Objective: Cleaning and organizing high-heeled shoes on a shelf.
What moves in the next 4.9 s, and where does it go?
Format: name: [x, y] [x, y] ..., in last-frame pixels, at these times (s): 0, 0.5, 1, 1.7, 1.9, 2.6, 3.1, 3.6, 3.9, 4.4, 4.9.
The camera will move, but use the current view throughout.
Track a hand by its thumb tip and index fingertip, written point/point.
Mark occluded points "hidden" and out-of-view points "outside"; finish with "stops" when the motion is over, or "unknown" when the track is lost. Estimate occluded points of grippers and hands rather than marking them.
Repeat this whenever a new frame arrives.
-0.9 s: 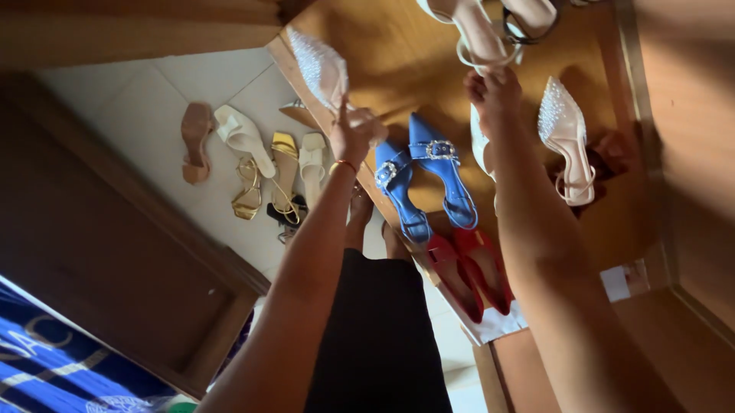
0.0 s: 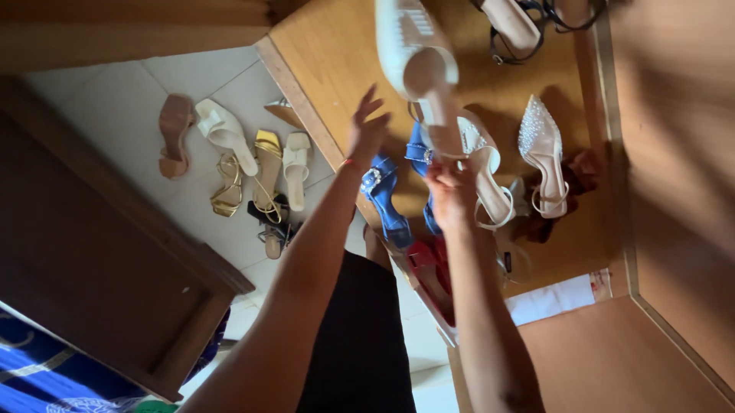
sparkly rhinestone slingback heel: [387, 69] [411, 65] [411, 65] [411, 65] [411, 65] [411, 65] [411, 65] [411, 65] [399, 105] [420, 110] [411, 147]
sparkly rhinestone slingback heel: [543, 155] [543, 155] [543, 155] [543, 155] [543, 155] [543, 185] [456, 146] [485, 151] [492, 147] [480, 120] [456, 136]
cream pointed ankle-strap heel: [424, 69] [373, 59] [355, 61] [359, 226] stops
cream pointed ankle-strap heel: [482, 161] [482, 161] [481, 144] [406, 85] [312, 79] [284, 123] [312, 232] stops
left hand: [393, 122]/[379, 86] [365, 98]/[357, 83] [358, 117]/[348, 97] [342, 118]/[330, 100] [315, 117]/[327, 115] [300, 159]/[269, 134] [370, 165]/[381, 132] [384, 142]/[385, 102] [373, 142]/[384, 109] [395, 120]/[407, 80] [393, 154]/[393, 142]
right hand: [442, 168]/[450, 154] [399, 131]/[400, 124] [484, 174]/[506, 154] [402, 150]/[423, 129] [333, 137]/[351, 104] [500, 189]/[518, 172] [482, 166]/[491, 163] [496, 186]/[501, 179] [510, 195]/[511, 184] [500, 159]/[502, 154] [488, 158]/[494, 145]

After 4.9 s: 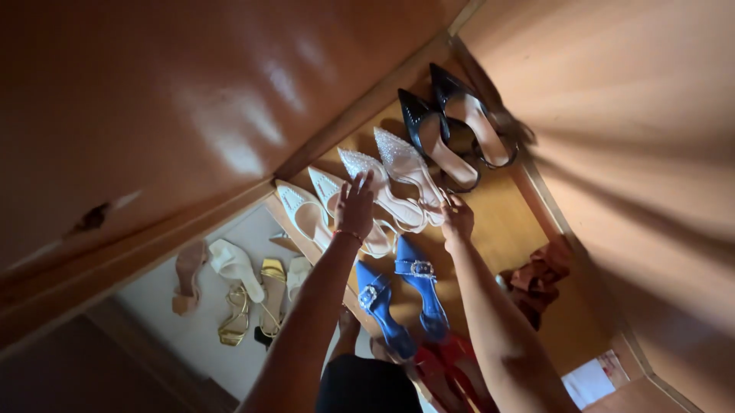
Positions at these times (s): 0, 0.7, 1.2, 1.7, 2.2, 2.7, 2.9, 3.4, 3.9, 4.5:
sparkly rhinestone slingback heel: [381, 189] [383, 195] [384, 176] [383, 171] [376, 179] [375, 179] [374, 184] [370, 188] [367, 179] [367, 179]
sparkly rhinestone slingback heel: [409, 172] [404, 167] [413, 159] [411, 148] [402, 161] [399, 164] [398, 166] [392, 164] stops
left hand: [370, 201]/[370, 194] [371, 200]/[375, 188] [369, 202]/[387, 182] [367, 213]/[378, 181] [392, 238]/[398, 206] [392, 245]/[403, 215] [393, 245]/[408, 217] [396, 249]/[412, 221] [357, 232]/[351, 203] [352, 253]/[348, 221]
right hand: [443, 202]/[447, 193] [436, 200]/[442, 196] [418, 217]/[421, 212] [444, 193]/[456, 190] [435, 201]/[438, 190] [433, 199]/[434, 185] [434, 204]/[440, 195] [447, 196]/[448, 199] [432, 210]/[437, 206] [403, 237]/[413, 225]

